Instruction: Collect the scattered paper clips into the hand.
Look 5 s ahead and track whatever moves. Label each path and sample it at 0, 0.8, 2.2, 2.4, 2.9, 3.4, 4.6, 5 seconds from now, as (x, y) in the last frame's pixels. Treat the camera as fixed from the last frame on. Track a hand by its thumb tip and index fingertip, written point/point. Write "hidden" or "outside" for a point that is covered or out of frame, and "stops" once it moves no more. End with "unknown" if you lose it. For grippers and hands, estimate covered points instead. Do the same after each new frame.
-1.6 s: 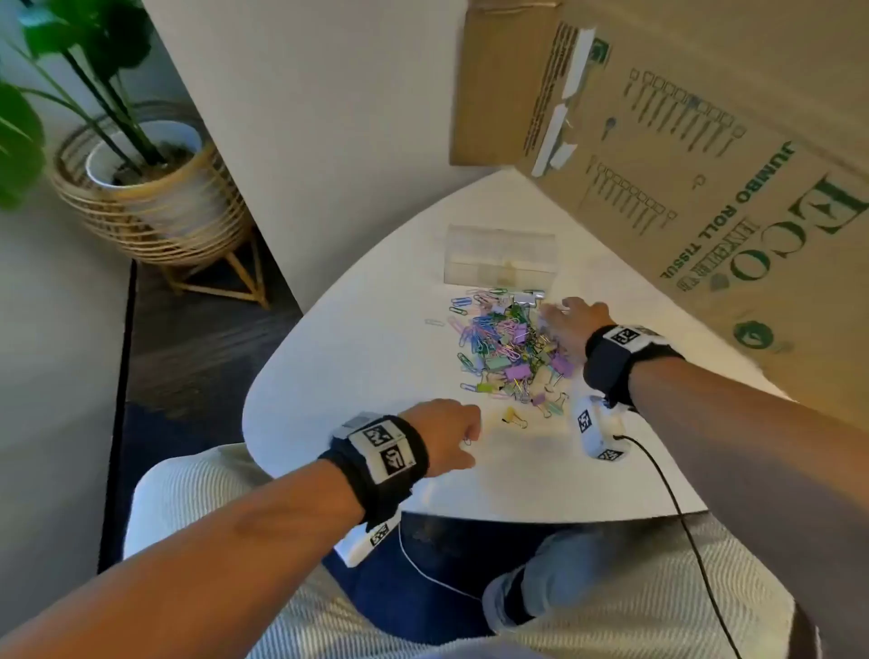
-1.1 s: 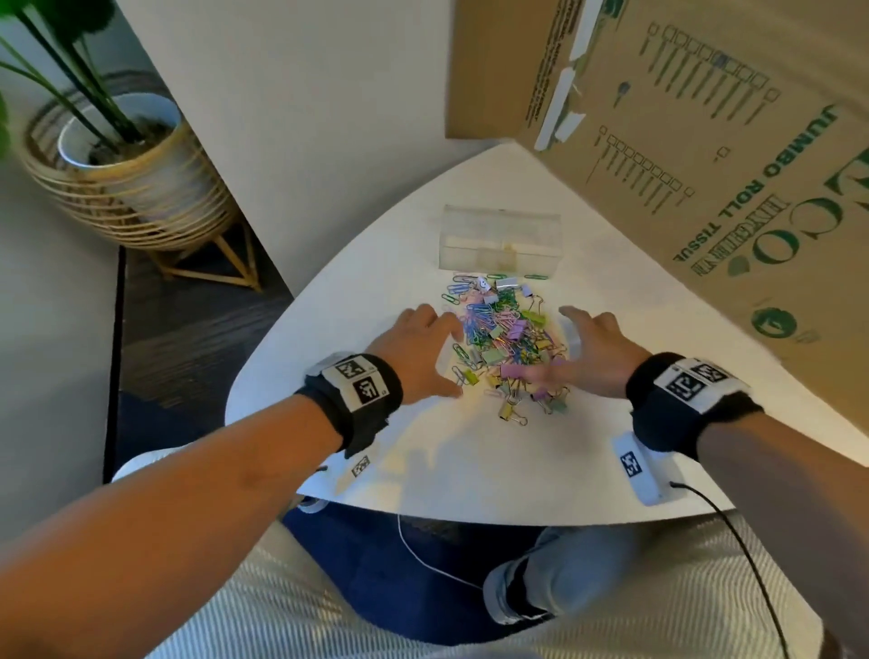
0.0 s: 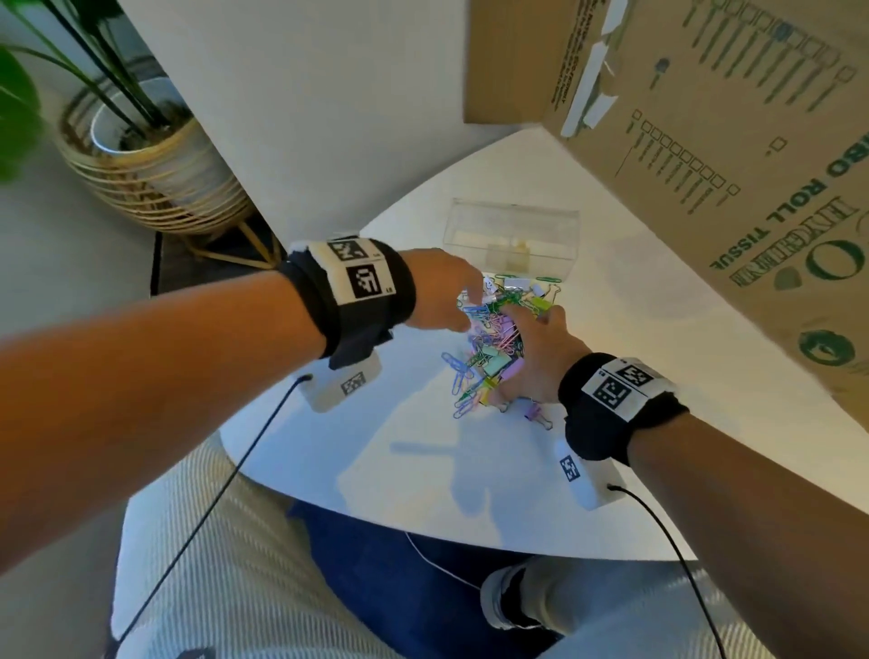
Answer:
bunch of colorful clips: (496, 349) (501, 352) (497, 346) (503, 347) (494, 351) (473, 355) (468, 350) (459, 365)
purple binder clip: hidden hidden hidden hidden hidden (484, 356) (536, 278) (571, 232)
mint green binder clip: (496, 363) (497, 364) hidden hidden hidden (485, 377) (475, 367) (469, 381)
left hand: (476, 314)/(483, 289) (492, 408)/(508, 308) (475, 371)/(482, 324) (480, 354)/(480, 320) (478, 324)/(513, 327) (466, 332)/(501, 320) (462, 324)/(493, 326) (458, 337)/(493, 336)
right hand: (491, 402)/(504, 311) (494, 405)/(512, 299) (505, 352)/(512, 347) (521, 347)/(535, 339) (472, 382)/(470, 355) (493, 340)/(489, 341) (528, 296)/(539, 272) (572, 227)/(582, 235)

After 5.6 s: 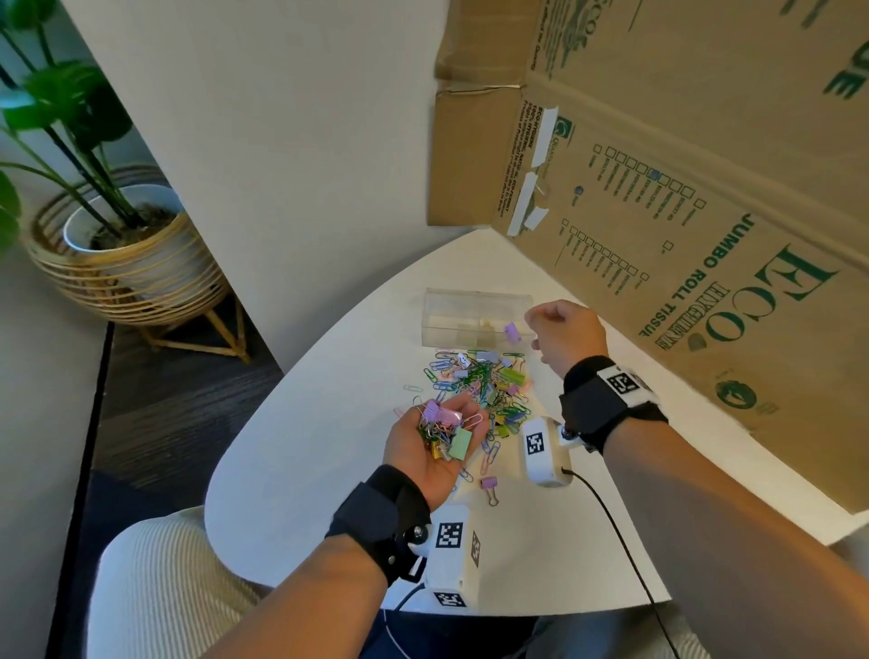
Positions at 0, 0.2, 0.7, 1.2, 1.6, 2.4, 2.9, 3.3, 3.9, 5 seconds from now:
bunch of colorful clips: (444, 429) (450, 423) (446, 418) (437, 431) (438, 432) (443, 421) (445, 427) (455, 424) (464, 431) (463, 446)
mint green binder clip: (460, 443) (464, 435) (470, 421) (525, 347) (492, 327) stops
purple binder clip: (430, 412) (435, 405) (434, 398) (427, 414) (430, 416) (445, 408) (449, 411) (481, 393) hidden (525, 293)
pink-lilac binder clip: (449, 417) (452, 410) (452, 402) (445, 420) (446, 421) (456, 412) (456, 411) (457, 410) (467, 418) (467, 431)
yellow binder clip: (436, 450) (440, 442) (440, 437) (434, 445) (430, 451) (432, 437) (437, 440) (445, 438) (450, 447) (446, 465)
left hand: (446, 407)/(475, 402) (442, 401)/(474, 397) (436, 395)/(468, 387) (432, 408)/(462, 405) (433, 406)/(465, 407) (433, 392)/(463, 391) (437, 397)/(468, 392) (451, 398)/(474, 395) (449, 409)/(472, 404) (459, 418)/(480, 412)
right hand: (531, 314)/(522, 320) (506, 360)/(494, 361) (459, 440)/(465, 416) (506, 361)/(520, 358) (502, 323)/(515, 315) (461, 394)/(454, 393) (455, 414)/(453, 411) (495, 387)/(497, 390) (473, 391)/(467, 398) (518, 300)/(517, 303)

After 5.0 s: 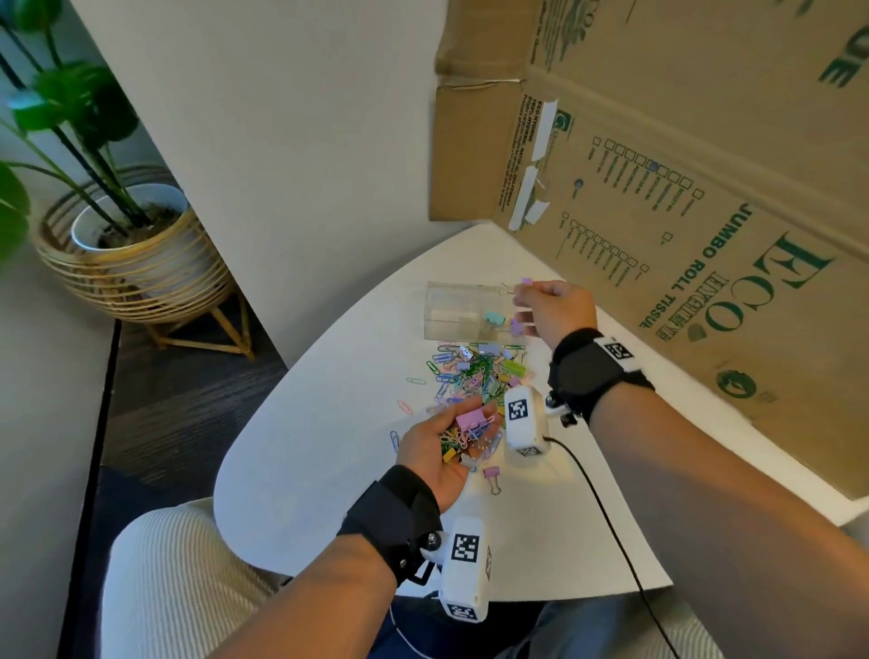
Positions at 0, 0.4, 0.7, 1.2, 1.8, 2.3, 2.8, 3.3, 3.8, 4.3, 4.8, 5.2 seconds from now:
bunch of colorful clips: (466, 435) (454, 436) (455, 430) (451, 431) (446, 419) (452, 419) (451, 423) (446, 424) (445, 416) (451, 419) (456, 424) (451, 413)
purple binder clip: (525, 284) (529, 289) (532, 279) (511, 293) (488, 316) stops
pink-lilac binder clip: (470, 420) (460, 420) (461, 414) (456, 416) (450, 394) (463, 377) (525, 307) (516, 312) (507, 316) stops
small grey binder clip: hidden hidden hidden hidden (456, 434) (462, 436) (459, 442) (454, 444) (475, 394) (495, 347) (514, 302) (506, 315)
yellow binder clip: (449, 454) (439, 453) (441, 446) (437, 447) (438, 433) (444, 433) (441, 438) (435, 440) (438, 431) (446, 430) (441, 439) (436, 425)
left hand: (461, 407)/(482, 402) (454, 409)/(472, 403) (458, 401)/(475, 397) (454, 405)/(471, 398) (435, 389)/(465, 382) (443, 389)/(468, 384) (446, 393)/(473, 390) (441, 396)/(468, 393) (436, 383)/(464, 376) (452, 393)/(473, 388) (456, 398)/(484, 398) (445, 384)/(475, 383)
right hand: (519, 291)/(518, 294) (517, 295)/(518, 298) (522, 283)/(526, 286) (500, 296)/(505, 298) (456, 413)/(442, 386) (464, 373)/(470, 366) (523, 320)/(523, 303) (503, 338)/(495, 333) (453, 440)/(435, 399) (457, 407)/(440, 395) (526, 296)/(522, 289) (485, 348)/(477, 346)

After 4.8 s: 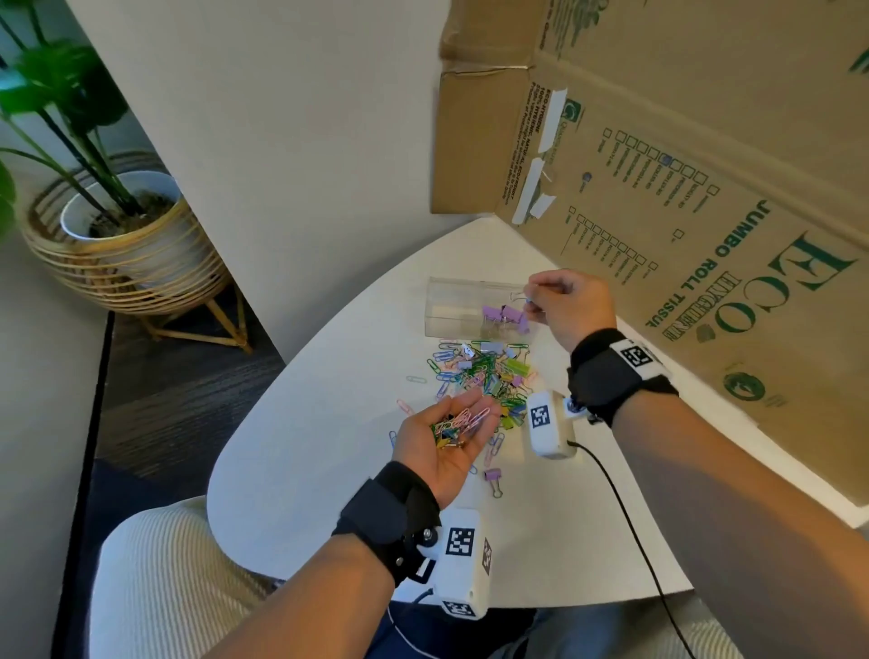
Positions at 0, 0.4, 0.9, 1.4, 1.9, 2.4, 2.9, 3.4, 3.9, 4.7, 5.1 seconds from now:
bunch of colorful clips: (458, 427) (452, 414) (448, 419) (455, 424) (447, 413) (443, 419) (449, 410) (442, 415) stops
small grey binder clip: (519, 300) (510, 313) (498, 331) (498, 331) hidden hidden hidden hidden hidden hidden hidden
yellow binder clip: (443, 442) (437, 427) (439, 437) (442, 448) (437, 435) (446, 435) (514, 338) (525, 318) stops
left hand: (458, 400)/(487, 399) (447, 384)/(477, 384) (443, 385)/(477, 381) (448, 393)/(481, 392) (430, 380)/(468, 377) (441, 382)/(477, 374) (438, 382)/(472, 378) (430, 386)/(466, 382) (444, 392)/(464, 389) (441, 389)/(475, 384) (436, 390)/(472, 385)
right hand: (531, 294)/(528, 286) (489, 349)/(480, 346) (468, 415)/(464, 419) (537, 322)/(528, 324) (476, 379)/(467, 376) (452, 431)/(432, 410) (519, 346)/(511, 334) (527, 306)/(518, 301) (439, 419)/(432, 403) (469, 385)/(466, 374) (539, 310)/(538, 310)

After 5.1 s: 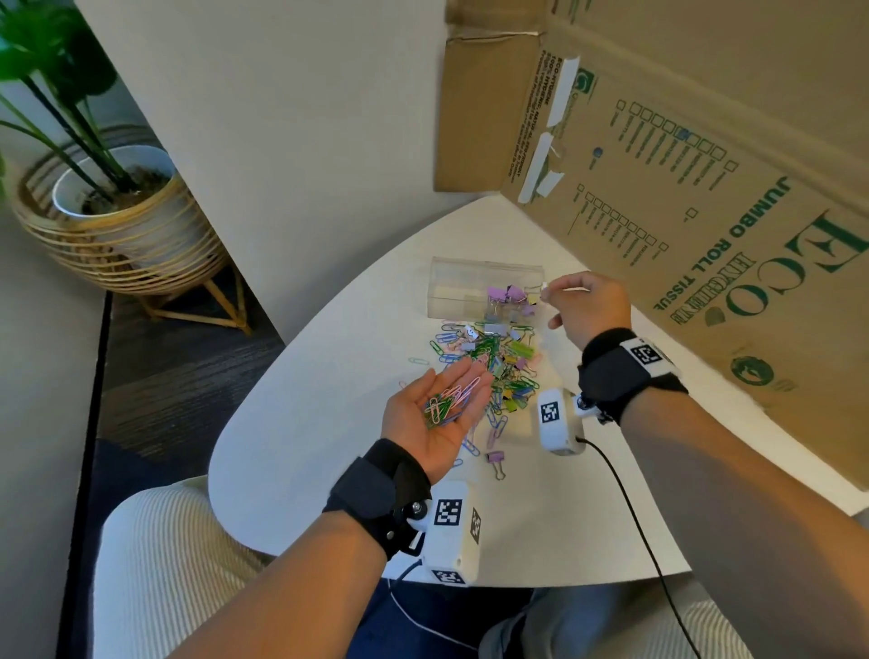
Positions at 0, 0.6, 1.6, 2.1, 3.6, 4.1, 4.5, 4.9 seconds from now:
bunch of colorful clips: (449, 401) (450, 401) (449, 417) (444, 396) (437, 419) (432, 414) (432, 414) (422, 402)
left hand: (439, 373)/(475, 368) (437, 373)/(472, 364) (436, 381)/(467, 377) (429, 365)/(466, 359) (426, 379)/(458, 376) (413, 376)/(454, 367) (411, 379)/(453, 370) (404, 363)/(443, 355)
right hand: (546, 292)/(544, 291) (475, 404)/(465, 379) (464, 410)/(440, 410) (455, 383)/(435, 376) (458, 405)/(458, 419) (483, 304)/(482, 301) (463, 281)/(467, 273) (433, 367)/(425, 353)

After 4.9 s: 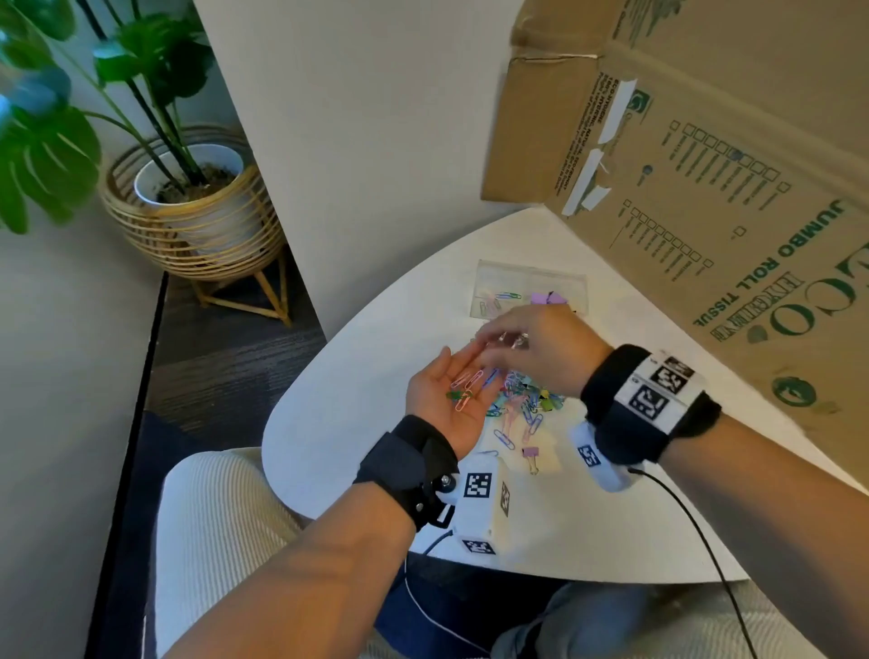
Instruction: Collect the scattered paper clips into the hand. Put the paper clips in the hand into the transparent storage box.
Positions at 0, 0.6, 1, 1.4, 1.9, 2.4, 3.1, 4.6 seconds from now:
bunch of colorful clips: (464, 391) (467, 397) (493, 302) stops
pile of colorful paper clips: (523, 394) (523, 394) (523, 394) (523, 394) (523, 394) (523, 394) (545, 363) (558, 384)
left hand: (451, 353)/(489, 348) (459, 359)/(504, 358) (449, 361)/(484, 359) (429, 356)/(464, 352) (460, 361)/(497, 360) (462, 347)/(484, 343) (495, 352)/(508, 321) (500, 442)/(511, 352)
right hand: (482, 356)/(475, 343) (481, 396)/(459, 405) (495, 312)/(489, 297) (492, 281)/(497, 264) (492, 388)/(491, 400) (505, 285)/(493, 287) (569, 359)/(539, 328) (553, 445)/(576, 348)

